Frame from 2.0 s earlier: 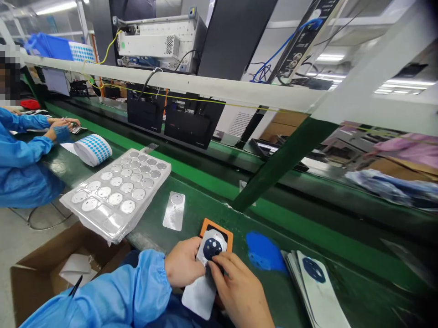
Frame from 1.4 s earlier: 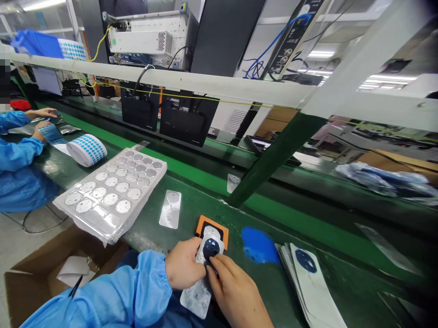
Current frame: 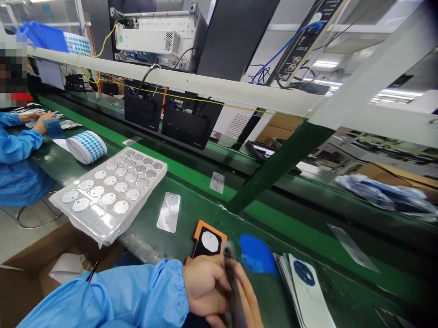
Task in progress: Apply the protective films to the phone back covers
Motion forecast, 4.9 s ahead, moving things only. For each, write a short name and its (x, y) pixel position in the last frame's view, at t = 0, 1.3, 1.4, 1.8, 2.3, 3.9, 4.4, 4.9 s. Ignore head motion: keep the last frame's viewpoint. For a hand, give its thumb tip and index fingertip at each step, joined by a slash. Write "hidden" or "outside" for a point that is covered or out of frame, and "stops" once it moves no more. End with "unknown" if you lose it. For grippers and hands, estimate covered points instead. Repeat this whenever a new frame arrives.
silver phone back cover: (234, 292) (208, 259) (208, 258) (209, 258) (207, 262) (207, 258) (170, 211) (169, 209)
left hand: (229, 287)/(236, 268) (188, 248)/(194, 242) (189, 246)/(196, 241) (197, 242)/(206, 238) (206, 239)/(213, 231) (205, 249)/(211, 255) (134, 221)/(138, 213) (95, 196)/(96, 193)
right hand: (219, 300)/(219, 270) (222, 269)/(206, 249) (221, 269)/(205, 249) (220, 266)/(204, 248) (215, 266)/(203, 246) (190, 276)/(204, 246) (167, 227)/(163, 214) (162, 224)/(163, 211)

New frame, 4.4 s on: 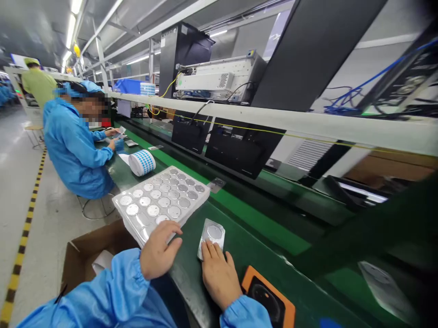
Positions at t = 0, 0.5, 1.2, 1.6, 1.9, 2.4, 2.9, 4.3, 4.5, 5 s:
round white protective film: hidden hidden (138, 201) (245, 294) (264, 296) (263, 298) (266, 300) (269, 303) stops
left hand: (177, 237)/(182, 231) (145, 204)/(145, 202) (142, 206)/(139, 204) (229, 285)/(227, 276) (232, 283)/(237, 281) (239, 286)/(247, 286) (254, 305)/(271, 309) (265, 307)/(268, 311) (263, 304)/(267, 310) outside
right hand: (207, 257)/(203, 241) (201, 253)/(203, 237) (203, 252)/(204, 238) (248, 304)/(240, 288) (266, 307)/(260, 294) (265, 316)/(256, 296) outside outside outside outside

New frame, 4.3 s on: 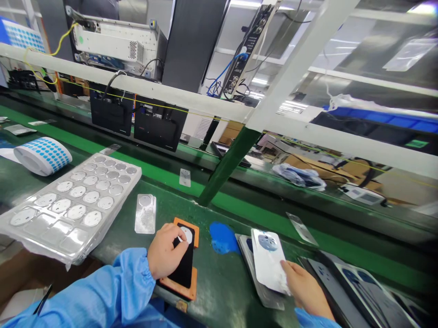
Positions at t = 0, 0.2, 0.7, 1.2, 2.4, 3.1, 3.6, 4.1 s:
silver phone back cover with dark camera ring: (270, 261) (267, 260) (275, 261) (271, 284) (272, 273) (278, 261) (283, 252) (253, 264)
silver phone back cover with camera holes: (266, 263) (260, 261) (259, 260) (244, 276) (241, 306) (228, 310) (224, 302) (215, 307)
round blue film liner: hidden hidden hidden hidden (253, 258) (264, 269) (273, 278) (250, 294)
round blue film liner: (268, 242) (264, 242) (270, 242) (263, 258) hidden hidden hidden hidden
left hand: (183, 241)/(185, 243) (182, 240)/(184, 243) (198, 244)/(199, 243) (239, 263)/(238, 254) (236, 268)/(237, 251) (228, 284)/(240, 259) (229, 269)/(238, 262) (244, 255)/(246, 259)
right hand: (283, 260)/(278, 261) (281, 260)/(278, 260) (282, 260)/(278, 261) (279, 283)/(270, 274) (315, 312)/(298, 288) unknown

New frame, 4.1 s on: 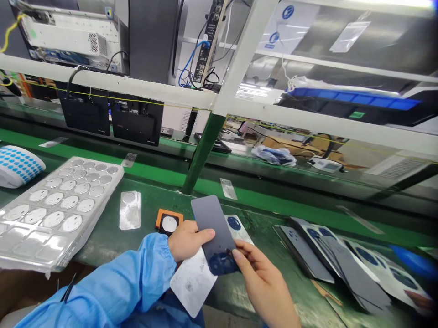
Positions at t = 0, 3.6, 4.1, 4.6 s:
silver phone back cover with dark camera ring: (214, 234) (201, 252) (245, 261) (279, 268)
silver phone back cover with camera holes: (193, 281) hidden (195, 247) (193, 247)
round blue film liner: hidden (222, 261) (263, 272) (294, 281)
right hand: (235, 251)/(231, 238) (249, 290)/(237, 267) unknown

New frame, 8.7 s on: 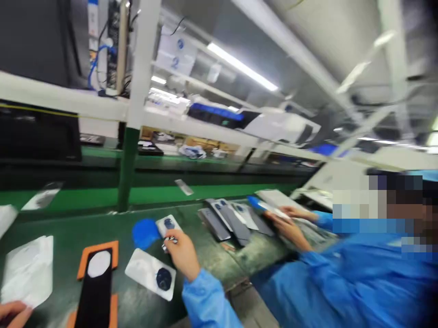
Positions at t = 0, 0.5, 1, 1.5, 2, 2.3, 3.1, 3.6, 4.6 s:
silver phone back cover with dark camera ring: (151, 273) (151, 273) (151, 273) (151, 273) (151, 273) (151, 273) (151, 278) outside outside
round blue film liner: (164, 279) (164, 279) (164, 279) (164, 279) (164, 279) (164, 279) (165, 283) (121, 326) (85, 322)

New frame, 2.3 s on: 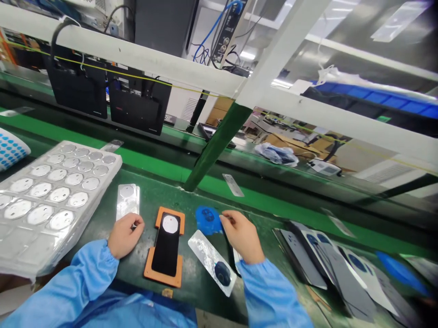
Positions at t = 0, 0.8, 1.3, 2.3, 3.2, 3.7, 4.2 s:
silver phone back cover with dark camera ring: (212, 262) (214, 262) (186, 314) (161, 290) (163, 293) (163, 295) (166, 292)
round blue film liner: (222, 273) (228, 276) (201, 288) (170, 262) (173, 264) (174, 269) (176, 269)
left hand: (141, 223)/(143, 224) (138, 235)/(140, 235) outside/(195, 301) (161, 287)/(168, 276) (161, 290)/(168, 282) (163, 292)/(168, 285) (166, 288)/(174, 281)
right hand: (221, 218)/(219, 215) (231, 278)/(234, 273) (202, 276)/(194, 255) (171, 275)/(166, 268) (177, 274)/(168, 274) (177, 279)/(170, 280) (177, 285)/(170, 282)

